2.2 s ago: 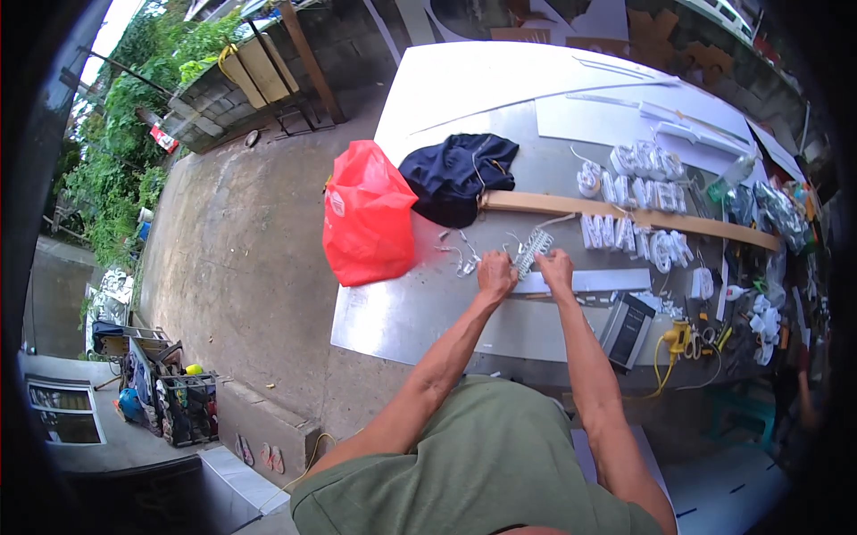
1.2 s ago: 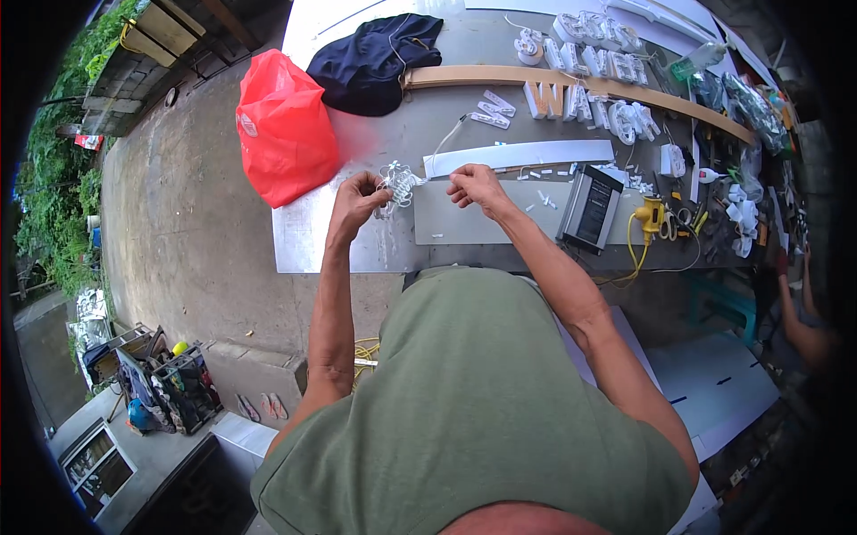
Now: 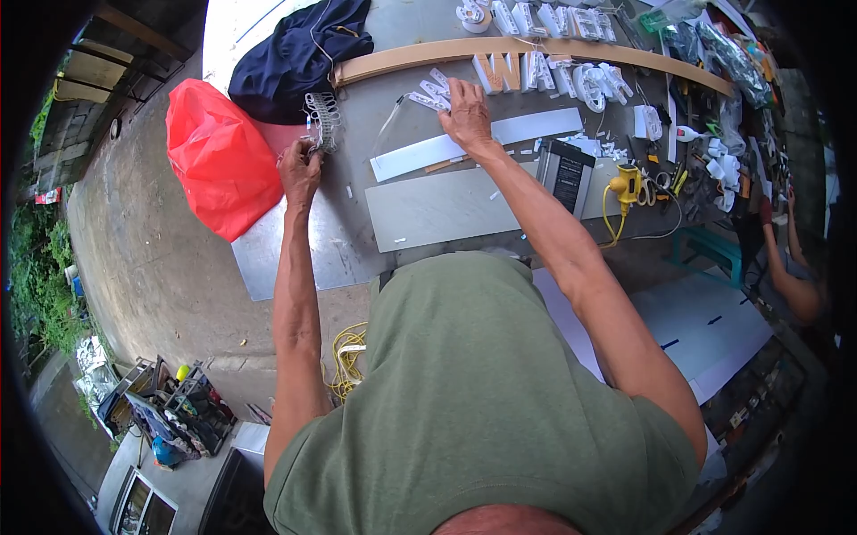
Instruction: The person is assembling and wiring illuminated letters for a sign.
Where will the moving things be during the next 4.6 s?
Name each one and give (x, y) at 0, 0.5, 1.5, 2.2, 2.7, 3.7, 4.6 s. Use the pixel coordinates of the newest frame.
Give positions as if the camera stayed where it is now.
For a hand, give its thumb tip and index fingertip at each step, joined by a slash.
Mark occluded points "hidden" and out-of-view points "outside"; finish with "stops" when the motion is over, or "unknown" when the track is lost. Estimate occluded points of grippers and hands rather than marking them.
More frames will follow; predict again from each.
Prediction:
white wired letter W: (434, 92) (442, 111) (464, 237) (463, 247) (465, 255) (474, 256) (477, 238)
left hand: (317, 152)/(311, 147) (348, 154)/(344, 160) (453, 203)/(455, 211) (470, 225)/(469, 216) (478, 231)/(477, 228) (474, 242)/(469, 240) (445, 224)/(445, 222)
right hand: (443, 110)/(449, 87) (443, 128)/(460, 101) (471, 220)/(476, 203) (475, 222)/(469, 221) (483, 232)/(477, 231) (489, 250)/(493, 245) (520, 228)/(508, 224)

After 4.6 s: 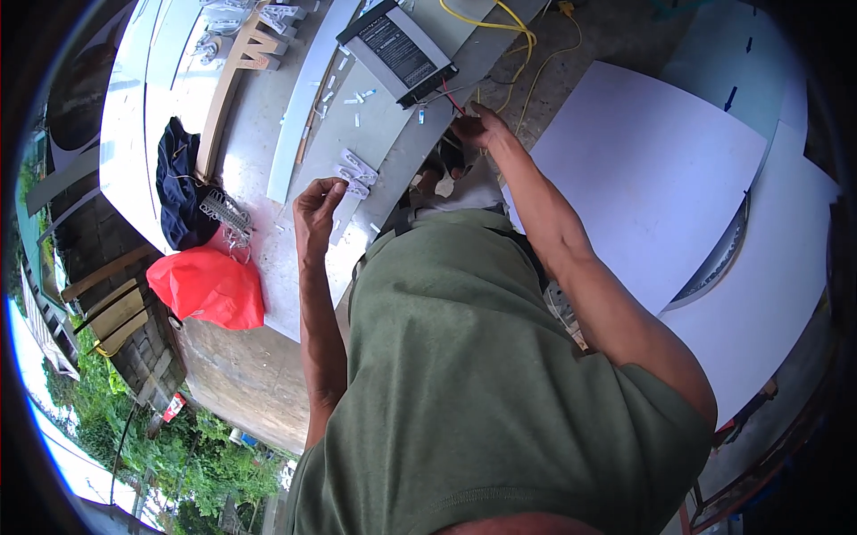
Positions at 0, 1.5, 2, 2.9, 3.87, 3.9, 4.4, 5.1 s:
white wired letter W: (356, 174) (334, 197) (335, 196) (337, 198) (342, 195) stops
black power connector with red lead: (459, 114) (326, 123) (316, 136) (317, 133) (314, 151) (312, 153) (321, 155) (335, 136)
left hand: (342, 185)/(344, 182) (307, 174)/(315, 168) (311, 169)/(309, 162) (310, 166)/(308, 160) (316, 162)/(314, 152) (315, 162)/(314, 152) (322, 162)/(323, 151) (325, 155)/(316, 141)
right hand: (468, 105)/(456, 113) (338, 122)/(333, 111) (326, 131)/(320, 127) (326, 124)/(318, 125) (325, 143)/(312, 140) (324, 145)/(310, 142) (334, 159)/(321, 148) (334, 149)/(336, 141)

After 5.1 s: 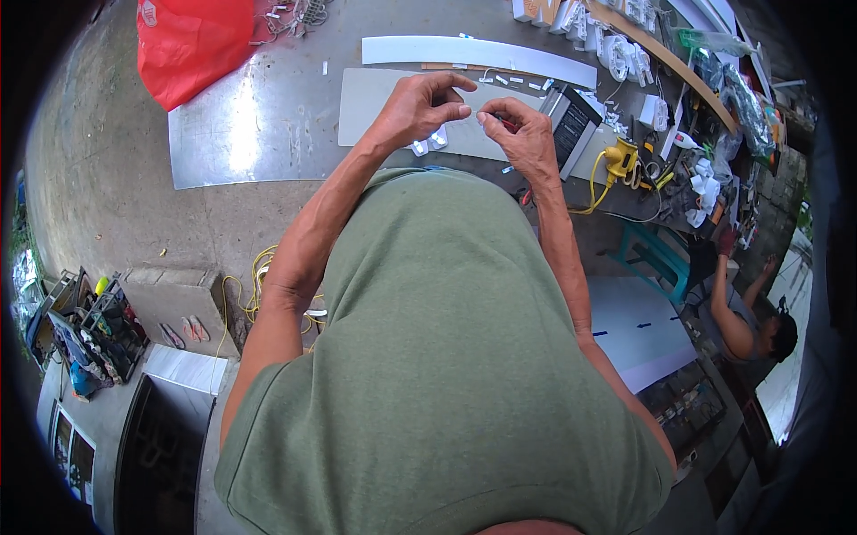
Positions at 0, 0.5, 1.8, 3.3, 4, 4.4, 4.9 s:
white wired letter W: (431, 142) (430, 124) (431, 124) (434, 93) (492, 45) (552, 11) (551, 12)
black power connector with red lead: (501, 122) (501, 100) (487, 100) (495, 127) stops
left hand: (472, 111)/(471, 90) (460, 79)/(469, 65) (446, 92)/(447, 86) (466, 16)/(460, 21) outside outside outside
right hand: (481, 119)/(482, 114) (484, 92)/(483, 91) (476, 101)/(481, 95) (413, 125)/(452, 71) (494, 58)/(478, 35) (526, 36)/(501, 22) (539, 25)/(557, 24)

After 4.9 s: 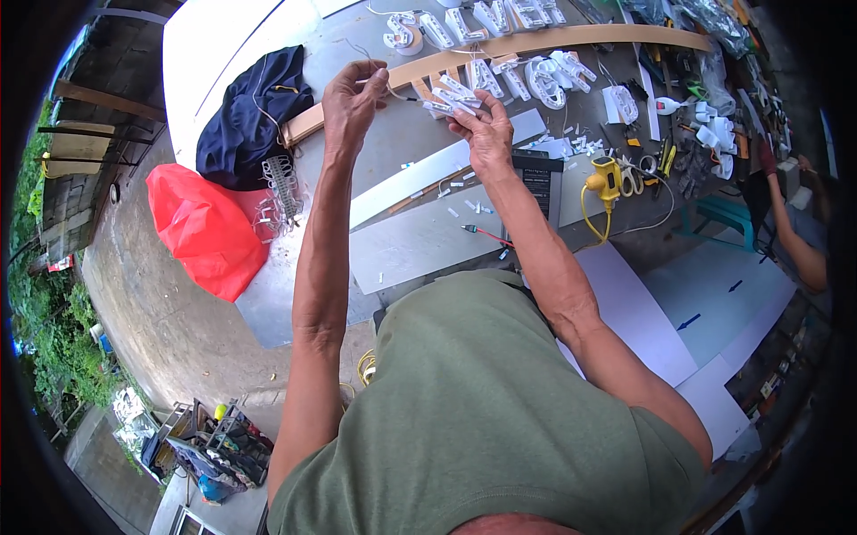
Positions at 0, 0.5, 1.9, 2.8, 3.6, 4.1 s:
white wired letter W: (453, 99) (441, 98) (382, 148) (368, 140) (357, 145) (357, 145)
tan letter W backing: (438, 83) (438, 83) (380, 137) (365, 131) hidden hidden
white wired letter A: (483, 76) (483, 76) (483, 76) (458, 103) (433, 133) (427, 139)
tan letter A backing: hidden hidden (471, 83) (450, 100) (436, 118) (426, 132)
left hand: (384, 70)/(386, 67) (427, 110)/(410, 93) (372, 164)/(368, 154) (376, 167)/(359, 119) (421, 90)/(423, 89) (408, 105)/(422, 115)
right hand: (456, 112)/(475, 92) (454, 112)/(468, 98) (412, 146)/(419, 128) (459, 121)/(474, 89) (453, 142)/(431, 123) (431, 137)/(427, 102)

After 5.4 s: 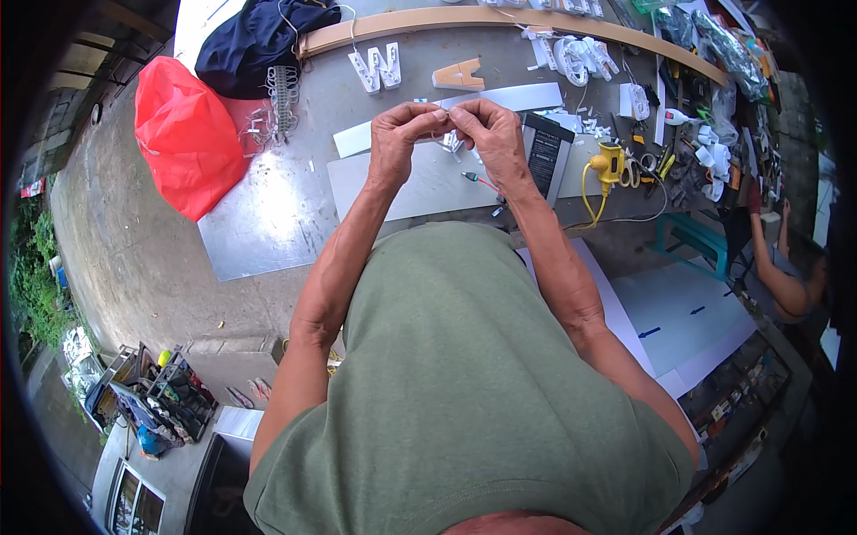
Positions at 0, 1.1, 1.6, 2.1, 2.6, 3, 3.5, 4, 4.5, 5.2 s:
white wired letter A: (451, 142) (413, 179) (409, 187) (405, 192) (406, 192) (406, 192) hidden hidden hidden (400, 192)
black power connector with red lead: (470, 177) (470, 177) (469, 173) (467, 188) (468, 188) (465, 190) (454, 197) (455, 203) (461, 206) (471, 185)
left hand: (438, 114)/(442, 113) (417, 194)/(417, 195) (408, 183)/(409, 185) (431, 194)/(430, 188) (435, 196)/(435, 190) (435, 196)/(435, 190) (439, 195)/(436, 192) (440, 195)/(437, 197) (444, 198)/(440, 200) (446, 181)/(443, 174)
right hand: (454, 113)/(449, 117) (430, 211)/(434, 211) (472, 176)/(474, 171) (474, 191)/(470, 174) (476, 191)/(470, 176) (473, 192)/(468, 177) (461, 202)/(455, 183) (450, 209)/(451, 191) (454, 205)/(456, 196) (455, 182)/(460, 176)

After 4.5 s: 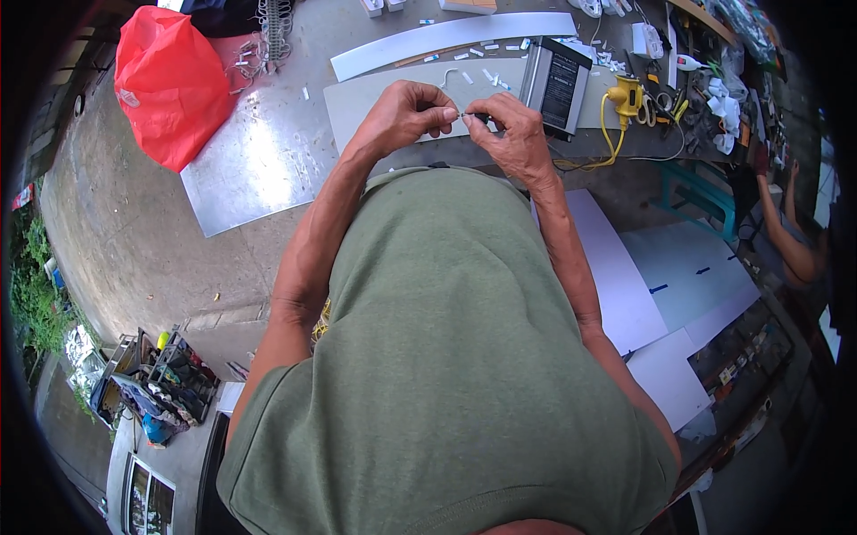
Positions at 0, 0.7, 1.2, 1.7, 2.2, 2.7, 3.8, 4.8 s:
white wired letter A: hidden (408, 106) (412, 88) (406, 87) (400, 92) (399, 75) outside outside
tan letter A backing: (467, 5) (467, 5) (467, 5) (467, 5) (467, 5) (462, 1) outside outside
white wired letter T with tan backing: hidden hidden hidden hidden outside outside outside (454, 55)
black power connector with red lead: (479, 118) (492, 94) (486, 74) (485, 103) (464, 107) (475, 101) stops
left hand: (459, 113)/(453, 117) (461, 93)/(457, 89) (453, 72)/(448, 71) (420, 65)/(415, 65) (383, 97)/(395, 72) (404, 88)/(392, 81) outside (445, 35)/(423, 42)
right hand: (471, 119)/(472, 111) (472, 93)/(477, 88) (466, 73)/(472, 69) (466, 109)/(471, 85) (456, 108)/(460, 100) (482, 15)/outside outside (471, 70)/(470, 53)

